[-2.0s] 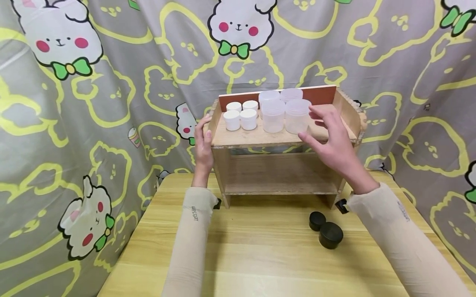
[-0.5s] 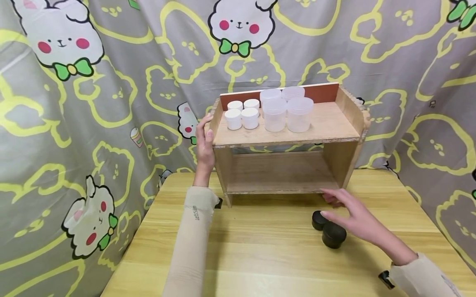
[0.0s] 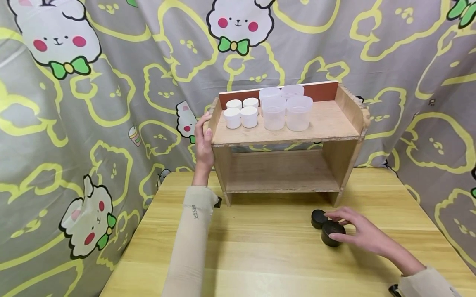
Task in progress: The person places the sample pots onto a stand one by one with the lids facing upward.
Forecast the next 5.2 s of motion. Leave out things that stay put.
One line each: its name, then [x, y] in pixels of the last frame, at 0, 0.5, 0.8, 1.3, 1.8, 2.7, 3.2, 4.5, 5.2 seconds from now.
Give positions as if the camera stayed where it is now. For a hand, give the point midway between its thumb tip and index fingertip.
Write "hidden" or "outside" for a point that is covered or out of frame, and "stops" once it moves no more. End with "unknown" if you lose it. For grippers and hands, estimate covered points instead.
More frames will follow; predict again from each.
larger black sample pot: [332, 233] [333, 234] [332, 233] [331, 233] [331, 231] [334, 213] [334, 194] [335, 132] [331, 102]
right hand: [330, 228] [335, 233] [334, 233] [332, 232] [332, 229] [335, 211] [336, 193] [340, 125] [334, 91]

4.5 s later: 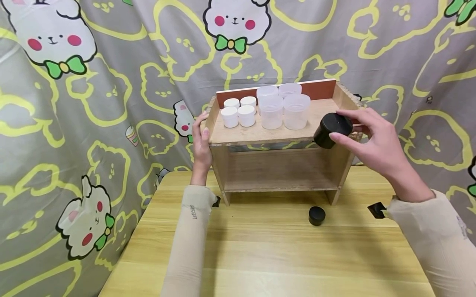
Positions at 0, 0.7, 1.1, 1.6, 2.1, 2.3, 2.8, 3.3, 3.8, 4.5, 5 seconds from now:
larger black sample pot: [332, 130] [328, 100] [326, 90] [320, 88] [317, 93] [315, 95] [314, 97] stops
right hand: [337, 124] [331, 89] [330, 78] [323, 76] [319, 83] [316, 86] [317, 87] [317, 87] [317, 87] [322, 82] [324, 123]

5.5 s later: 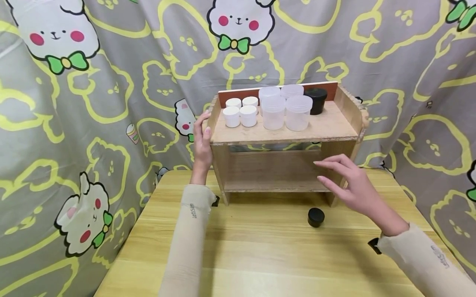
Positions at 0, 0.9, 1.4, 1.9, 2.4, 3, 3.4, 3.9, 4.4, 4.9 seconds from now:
smaller black sample pot: [316, 217] [316, 217] [315, 218] [314, 219] [311, 212] [313, 197] [317, 183] [316, 155] [328, 124] [328, 113]
right hand: [321, 173] [313, 214] [314, 219] [314, 218] [310, 212] [312, 196] [316, 181] [316, 152] [328, 116] [328, 105]

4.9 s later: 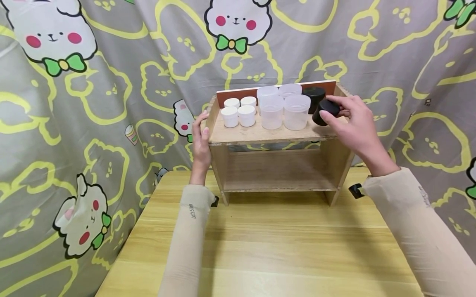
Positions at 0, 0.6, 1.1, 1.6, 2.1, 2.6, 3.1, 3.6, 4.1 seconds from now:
smaller black sample pot: [326, 112] [320, 109] [319, 110] stops
right hand: [326, 104] [322, 102] [318, 103] [317, 103] [315, 105] [316, 105] [316, 106] [317, 105] [323, 110]

